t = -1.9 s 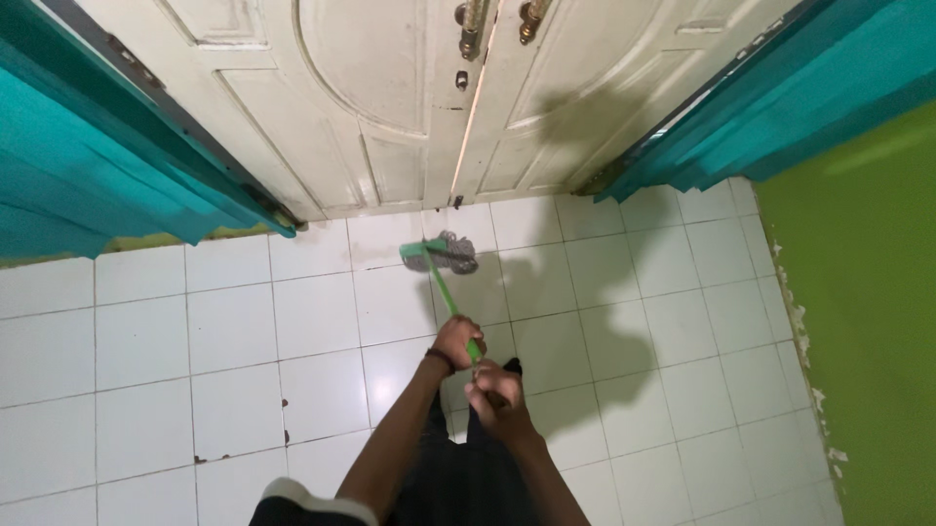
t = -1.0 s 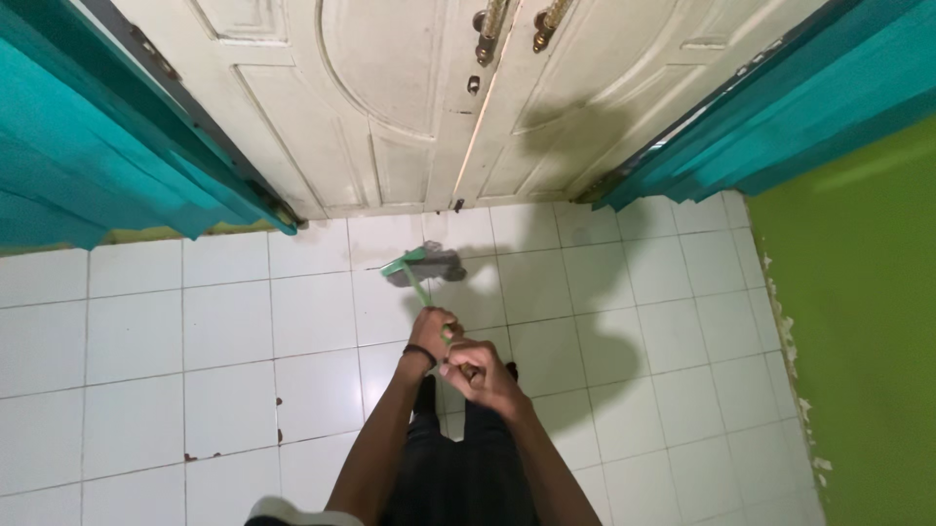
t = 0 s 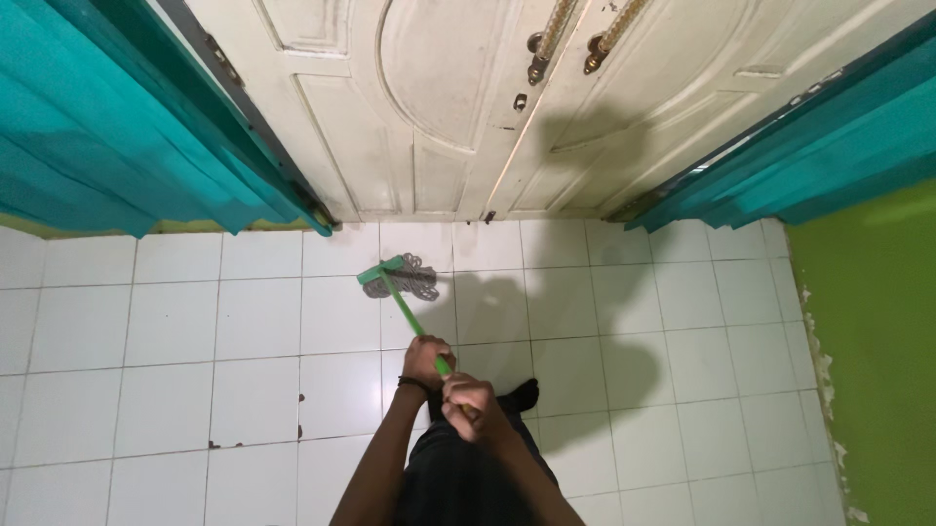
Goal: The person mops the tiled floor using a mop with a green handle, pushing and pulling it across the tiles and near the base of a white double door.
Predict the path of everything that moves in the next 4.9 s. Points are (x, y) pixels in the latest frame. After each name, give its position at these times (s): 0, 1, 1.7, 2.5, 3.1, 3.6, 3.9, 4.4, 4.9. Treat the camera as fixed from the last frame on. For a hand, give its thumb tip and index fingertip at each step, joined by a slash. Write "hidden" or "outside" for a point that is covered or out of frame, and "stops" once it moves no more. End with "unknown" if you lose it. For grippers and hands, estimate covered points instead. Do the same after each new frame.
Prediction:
green-handled string mop: (404, 307) (431, 272) (497, 295) (503, 298) (520, 323) (532, 311) (517, 298) (488, 299) (542, 307)
left hand: (454, 361)/(447, 364) (485, 331)/(468, 335) (533, 358)/(514, 361) (523, 356)/(509, 353) (532, 397)/(532, 393) (540, 376)/(527, 373) (515, 364)/(516, 367) (505, 370)/(504, 371) (542, 362)/(533, 359)
right hand: (448, 407)/(459, 411) (475, 379)/(477, 378) (521, 397)/(528, 401) (522, 386)/(521, 381) (551, 415)/(552, 414) (543, 416)/(546, 418) (519, 420)/(534, 428) (524, 422)/(533, 426) (544, 400)/(550, 405)

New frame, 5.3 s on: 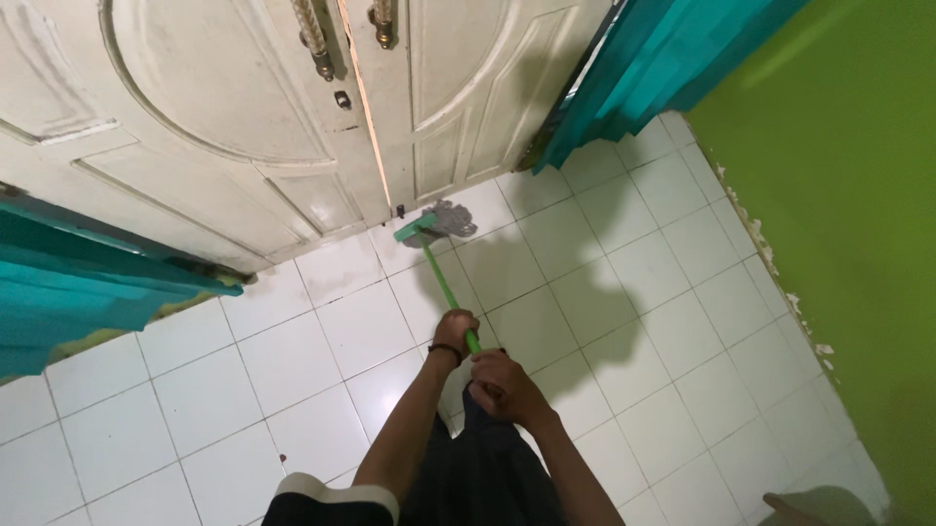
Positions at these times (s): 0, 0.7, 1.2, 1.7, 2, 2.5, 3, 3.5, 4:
green-handled string mop: (442, 279) (436, 293) (460, 292) (427, 319) (425, 337) (488, 298) (458, 316) (485, 333) (492, 366)
left hand: (471, 338)/(470, 339) (488, 350)/(479, 353) (485, 364)/(487, 358) (470, 371)/(467, 371) (473, 378)/(472, 377) (510, 345)/(503, 342) (504, 360)/(493, 359) (543, 365)/(522, 373) (548, 423)/(540, 413)
right hand: (473, 387)/(484, 387) (481, 401)/(484, 392) (479, 403)/(496, 407) (473, 419)/(489, 417) (490, 427)/(509, 429) (509, 389)/(522, 391) (519, 404)/(525, 404) (549, 393)/(552, 406) (564, 448)/(569, 456)

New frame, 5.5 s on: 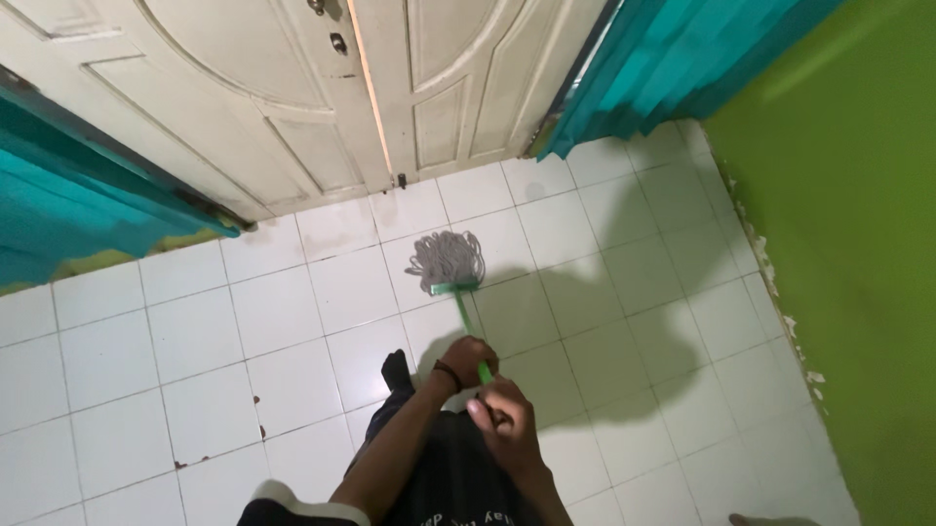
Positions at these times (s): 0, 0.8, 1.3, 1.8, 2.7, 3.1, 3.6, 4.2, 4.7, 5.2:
green-handled string mop: (464, 316) (504, 316) (549, 324) (545, 292) (588, 287) (588, 242) (652, 290) (628, 267) (638, 290) (584, 277)
left hand: (492, 377)/(489, 377) (527, 373)/(519, 370) (553, 388)/(552, 385) (544, 354)/(535, 350) (574, 357)/(582, 353) (583, 306)/(581, 304) (665, 341)/(657, 336) (627, 320)/(622, 322) (668, 334)/(648, 339) (604, 326)/(592, 332)
right hand: (472, 406)/(489, 414) (517, 403)/(529, 411) (568, 410)/(580, 420) (553, 381)/(561, 389) (605, 347)/(607, 355) (604, 309)/(610, 321) (705, 330)/(716, 353) (685, 344)/(692, 340) (710, 344)/(721, 353) (651, 351)/(659, 356)

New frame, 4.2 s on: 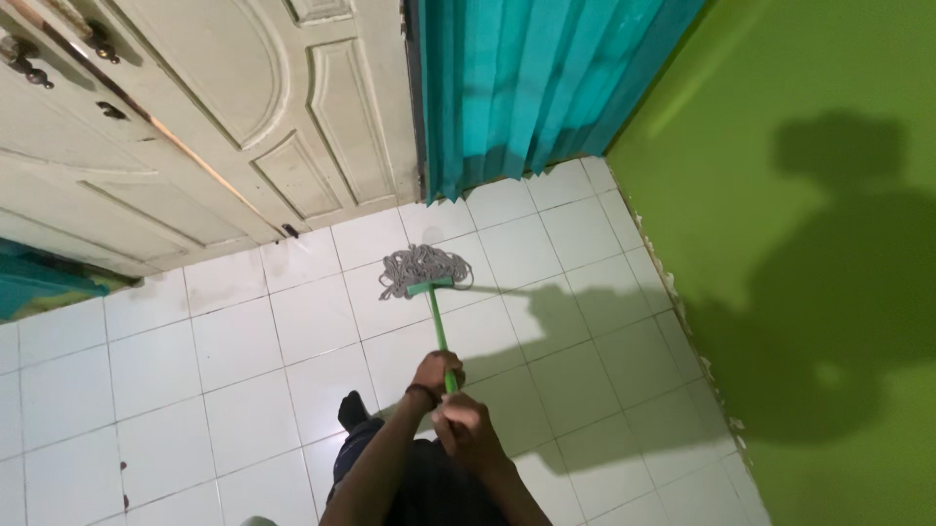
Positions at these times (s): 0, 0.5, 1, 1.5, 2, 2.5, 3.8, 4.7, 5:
green-handled string mop: (437, 321) (437, 348) (386, 331) (333, 303) (283, 315) (372, 323) (298, 256) (309, 330) (318, 312)
left hand: (462, 374)/(457, 375) (488, 392)/(471, 397) (431, 381)/(421, 386) (374, 353)/(370, 353) (350, 344)/(345, 351) (407, 358)/(403, 362) (362, 310)/(349, 293) (364, 371)/(359, 374) (368, 360)/(368, 359)
right hand: (439, 415)/(452, 410) (464, 416)/(479, 426) (397, 424)/(409, 428) (313, 397)/(340, 401) (297, 403)/(314, 403) (324, 391)/(349, 404) (301, 340)/(310, 348) (293, 402)/(311, 412) (301, 408)/(311, 416)

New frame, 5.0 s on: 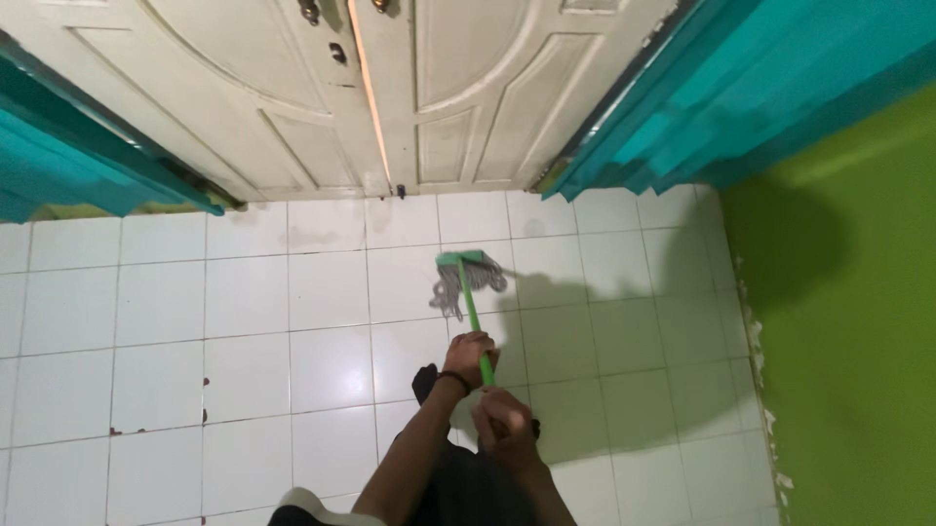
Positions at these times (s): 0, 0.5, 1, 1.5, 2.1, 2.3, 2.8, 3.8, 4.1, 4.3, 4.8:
green-handled string mop: (471, 304) (500, 348) (529, 381) (488, 350) (521, 357) (512, 341) (550, 352) (454, 289) (509, 310) (541, 321) (516, 300)
left hand: (492, 355)/(491, 354) (546, 406)/(522, 402) (551, 433)/(543, 429) (522, 396)/(504, 385) (542, 422)/(538, 419) (522, 407)/(517, 407) (577, 421)/(556, 417) (486, 339)/(478, 339) (544, 362)/(529, 363) (557, 380)/(544, 379) (533, 367)/(527, 362)
right hand: (479, 402)/(488, 412) (542, 445)/(544, 452) (558, 494)/(582, 509) (519, 460)/(545, 471) (559, 498)/(571, 489) (533, 483)/(537, 473) (592, 490)/(593, 480) (504, 409)/(501, 398) (552, 422)/(553, 419) (553, 441)/(553, 431) (531, 420)/(539, 413)

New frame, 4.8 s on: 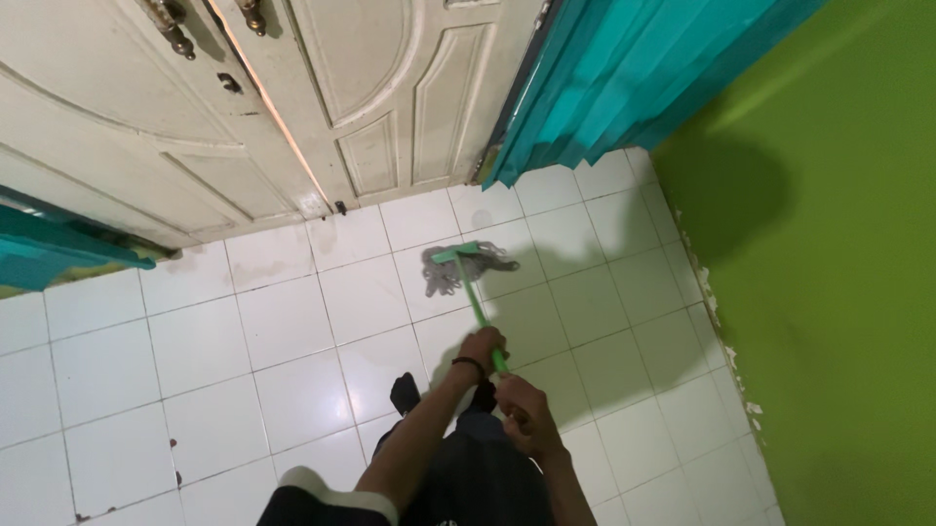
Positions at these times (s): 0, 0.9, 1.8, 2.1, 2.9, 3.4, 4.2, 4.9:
green-handled string mop: (474, 300) (487, 329) (414, 308) (392, 330) (441, 313) (428, 293) (439, 337) (427, 298)
left hand: (506, 360)/(499, 357) (539, 367)/(528, 365) (456, 343)/(460, 346) (439, 359)/(441, 361) (481, 347)/(479, 346) (472, 330)/(470, 332) (505, 362)/(494, 365) (477, 331)/(469, 336)
right hand: (508, 415)/(514, 407) (574, 414)/(578, 409) (500, 412)/(508, 403) (490, 422)/(491, 414) (521, 406)/(520, 405) (512, 415)/(515, 409) (535, 414)/(542, 414) (504, 407)/(509, 400)

